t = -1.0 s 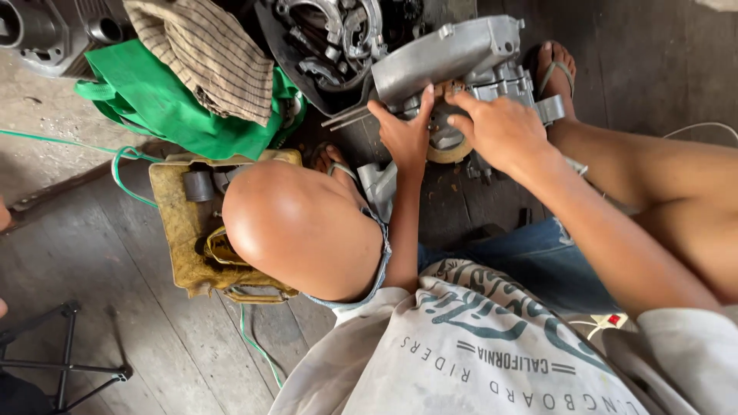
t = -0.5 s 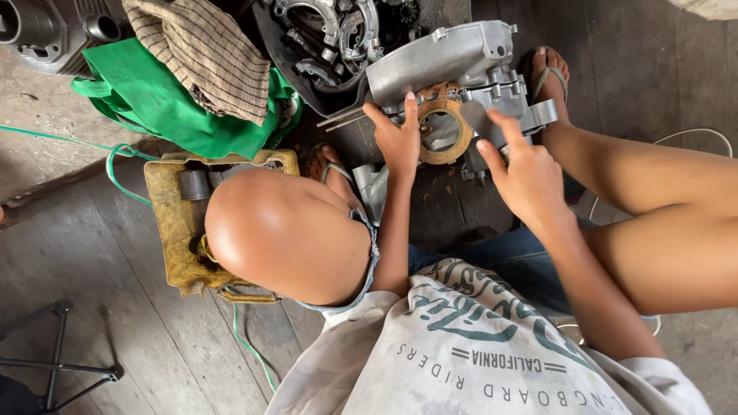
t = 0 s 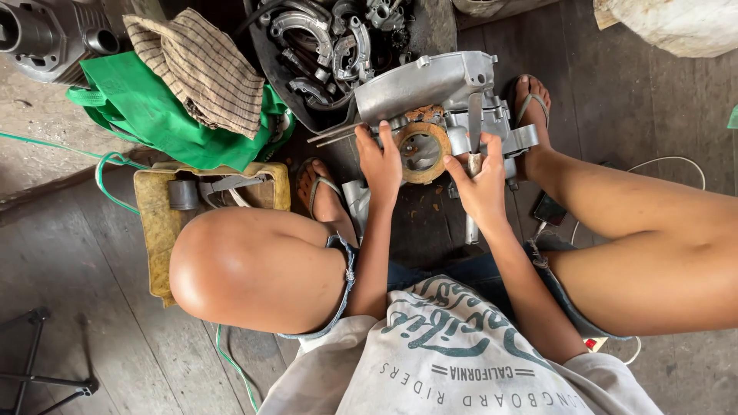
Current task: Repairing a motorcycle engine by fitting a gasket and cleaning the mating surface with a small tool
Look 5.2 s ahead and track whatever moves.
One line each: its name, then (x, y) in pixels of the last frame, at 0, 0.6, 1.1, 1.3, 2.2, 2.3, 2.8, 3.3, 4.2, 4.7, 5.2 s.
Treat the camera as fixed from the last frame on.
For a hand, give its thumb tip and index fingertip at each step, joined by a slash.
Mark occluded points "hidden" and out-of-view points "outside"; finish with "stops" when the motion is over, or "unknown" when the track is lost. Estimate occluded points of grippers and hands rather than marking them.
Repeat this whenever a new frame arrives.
brown ring gasket: (422, 152) (418, 191) (355, 185) (371, 182) (497, 139) (496, 139) (489, 151) (483, 159) (488, 169) (478, 167) (480, 168)
metal-handled scraper knife: (474, 164) (488, 203) (499, 163) (469, 188) (538, 168) (537, 167) (537, 170) (528, 175) (532, 179) (524, 177) (524, 178)
left hand: (384, 123)/(371, 126) (380, 173)/(381, 149) (323, 183)/(324, 160) (338, 184)/(338, 161) (430, 99)/(438, 99) (429, 97)/(436, 98) (415, 97)/(421, 101) (408, 106)/(417, 110) (407, 120)/(409, 130) (379, 139)/(372, 140) (414, 122)/(400, 129)
right hand: (448, 158)/(471, 137) (453, 202)/(488, 172) (476, 155)/(483, 138) (442, 172)/(446, 150) (498, 156)/(522, 143) (501, 155)/(523, 143) (499, 158)/(519, 146) (495, 160)/(514, 149) (501, 164)/(518, 156) (492, 163)/(507, 155) (492, 164)/(506, 158)

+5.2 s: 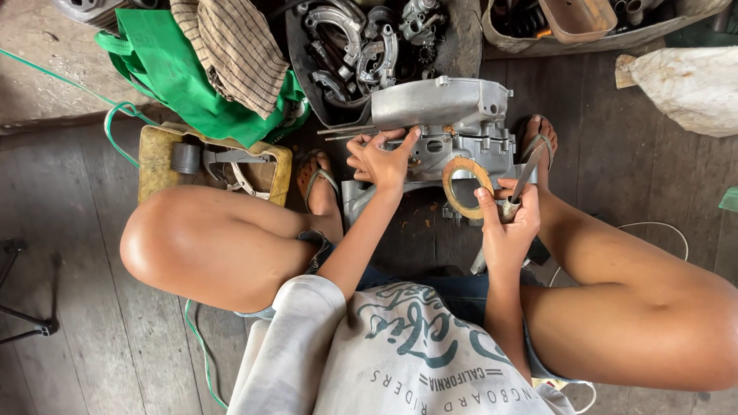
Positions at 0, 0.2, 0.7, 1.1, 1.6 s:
left hand: (419, 133)/(405, 138) (421, 132)/(409, 136) (359, 160)/(352, 137) (414, 165)/(409, 154) (418, 170)/(404, 170)

